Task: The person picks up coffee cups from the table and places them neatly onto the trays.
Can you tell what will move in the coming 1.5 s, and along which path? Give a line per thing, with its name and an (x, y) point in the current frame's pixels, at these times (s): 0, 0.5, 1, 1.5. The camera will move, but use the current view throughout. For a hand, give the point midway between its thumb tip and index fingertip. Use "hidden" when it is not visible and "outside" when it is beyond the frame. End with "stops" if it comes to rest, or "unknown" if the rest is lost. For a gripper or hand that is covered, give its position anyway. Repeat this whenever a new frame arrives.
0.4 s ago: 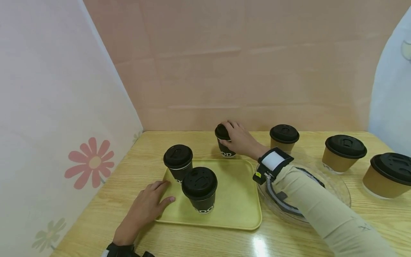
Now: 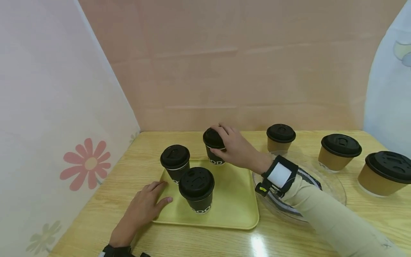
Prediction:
black coffee cup with black lid: (215, 146) (212, 159) (219, 161) (221, 160)
right hand: (214, 139) (210, 155) (216, 157) (256, 128)

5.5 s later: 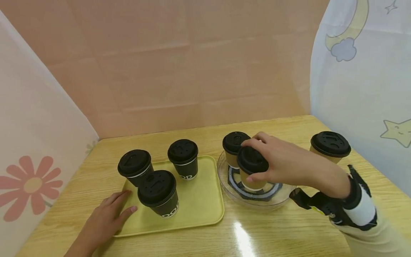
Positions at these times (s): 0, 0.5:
brown coffee cup with black lid: (253, 168) (242, 177)
right hand: (247, 164) (237, 176)

